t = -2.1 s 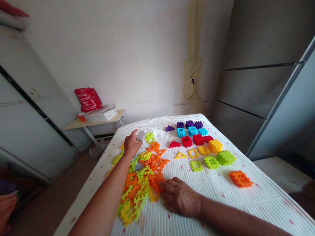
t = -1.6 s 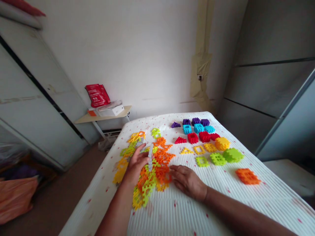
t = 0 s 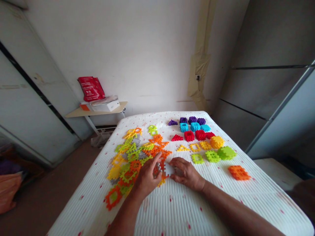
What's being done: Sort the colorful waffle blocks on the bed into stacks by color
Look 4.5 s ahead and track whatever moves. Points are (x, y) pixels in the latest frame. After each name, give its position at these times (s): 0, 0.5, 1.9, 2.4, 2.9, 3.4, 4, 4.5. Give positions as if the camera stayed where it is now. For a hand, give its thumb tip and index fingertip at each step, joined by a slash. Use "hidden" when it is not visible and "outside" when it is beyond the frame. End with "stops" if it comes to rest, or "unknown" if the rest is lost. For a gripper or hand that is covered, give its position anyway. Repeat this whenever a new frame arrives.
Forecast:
solid gray waffle block: (169, 169) (169, 166) hidden (158, 129) stops
gray waffle block with holes: (159, 168) (146, 161) (128, 165) (131, 164) (134, 168) (132, 172) (131, 171) (128, 158)
left hand: (158, 172)/(160, 154) (145, 159)/(136, 146) (129, 160)/(124, 150) (133, 163)/(131, 154) (131, 165)/(134, 156) (127, 166)/(130, 157) (129, 169)/(131, 164) (124, 162)/(121, 155)

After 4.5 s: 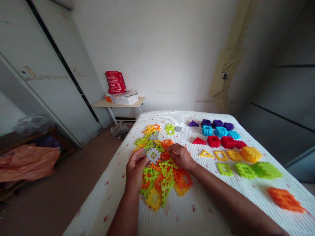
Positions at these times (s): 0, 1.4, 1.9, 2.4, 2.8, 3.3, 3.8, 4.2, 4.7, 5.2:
gray waffle block with holes: (153, 155) (178, 136) stops
lime green patterned waffle block: hidden hidden hidden hidden hidden hidden (173, 163) (241, 166) (257, 167) (254, 166)
lime green round-hole waffle block: (170, 129) (170, 129) (170, 129) (170, 129) (170, 129) (163, 126) (171, 130) stops
left hand: (147, 158)/(143, 150) (149, 157)/(147, 153) (148, 157)/(146, 154) (145, 157)/(145, 154) (140, 157)/(138, 155) (139, 157)/(137, 155) (142, 158)/(140, 154) (145, 157)/(143, 153) stops
right hand: (170, 152)/(166, 153) (180, 140)/(178, 134) (177, 138)/(178, 135) (176, 134)/(175, 131) (170, 129)/(172, 126) (165, 130)/(164, 124) (186, 182)/(175, 168) (239, 169)/(229, 155) (260, 171)/(247, 154) (256, 173)/(241, 156)

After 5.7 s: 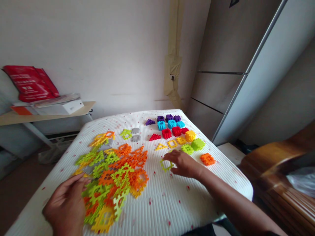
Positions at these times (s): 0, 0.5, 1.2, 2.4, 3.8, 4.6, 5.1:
lime green patterned waffle block: (181, 150) (174, 155) (183, 145) (186, 149) stops
lime green square frame block: (167, 165) (165, 167) (165, 167) (165, 167) (174, 156) stops
left hand: (85, 178)/(80, 173) (86, 177)/(81, 172) (86, 178)/(81, 172) (87, 178)/(82, 172) (87, 178)/(82, 173) (90, 172)/(93, 167) (78, 159)/(78, 158)
right hand: (174, 168)/(164, 160) (179, 157)/(172, 152) (186, 149)/(176, 140) (191, 153)/(179, 144) (177, 155)/(169, 154) (155, 171)/(154, 176) (152, 173)/(152, 178)

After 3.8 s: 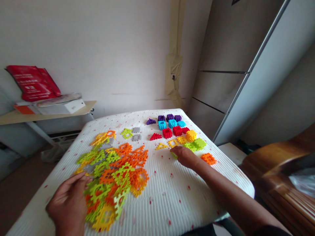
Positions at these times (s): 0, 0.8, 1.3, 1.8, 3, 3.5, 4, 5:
lime green window waffle block: hidden hidden hidden hidden (98, 144) (92, 140) (114, 143) (140, 160)
left hand: (87, 177)/(82, 172) (91, 171)/(93, 167) (78, 158)/(79, 157) unknown
right hand: (178, 155)/(169, 154) (156, 171)/(154, 175) (152, 173)/(152, 178) (152, 172)/(151, 178) (165, 165)/(160, 169) unknown

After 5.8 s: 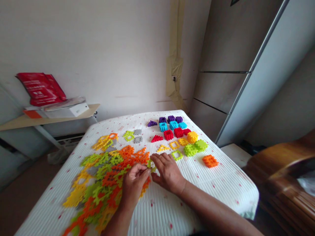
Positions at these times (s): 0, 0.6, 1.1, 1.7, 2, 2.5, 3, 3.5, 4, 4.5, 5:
lime green window waffle block: (152, 165) (189, 147) stops
lime green round-hole waffle block: (129, 136) (129, 136) (129, 136) (129, 136) (129, 136) (129, 136) (129, 135) (131, 135) (130, 136) (129, 148) (120, 165)
left hand: (150, 169)/(147, 173) (149, 169)/(148, 170) (149, 168)/(148, 170) (149, 169)/(147, 171) (148, 169)/(147, 171) (143, 166)/(145, 166) (128, 138)/(128, 136) (132, 141)/(129, 136) (134, 141)/(128, 137) (129, 155)/(127, 144) (118, 168)/(120, 167)
right hand: (153, 174)/(149, 159) (191, 152)/(184, 143) (194, 153)/(187, 145) (194, 153)/(186, 145) (194, 153)/(185, 145) (173, 162)/(168, 159) (156, 177)/(160, 181) stops

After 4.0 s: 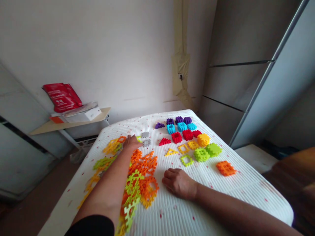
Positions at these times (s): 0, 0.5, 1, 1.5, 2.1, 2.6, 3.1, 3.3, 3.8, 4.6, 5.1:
lime green round-hole waffle block: (138, 139) (136, 153) (128, 172) (133, 178) (141, 175) (145, 179) (152, 179) (153, 178) (183, 160) (184, 161) (184, 162)
left hand: (142, 144)/(136, 140) (137, 160)/(135, 148) (126, 174)/(128, 173) (130, 176)/(134, 172) (134, 181)/(132, 168) (141, 186)/(141, 170) (148, 188)/(152, 177) (152, 190)/(155, 180) (148, 187)/(151, 178) (148, 188)/(152, 181) (148, 188)/(152, 182)
right hand: (164, 184)/(169, 187) (164, 183)/(169, 187) (164, 182)/(168, 187) (164, 181)/(168, 186) (163, 181)/(161, 182) (155, 183)/(152, 176) (155, 185)/(156, 168) (153, 187)/(155, 169) (188, 163)/(179, 156) (190, 164)/(181, 159) (190, 164)/(182, 158)

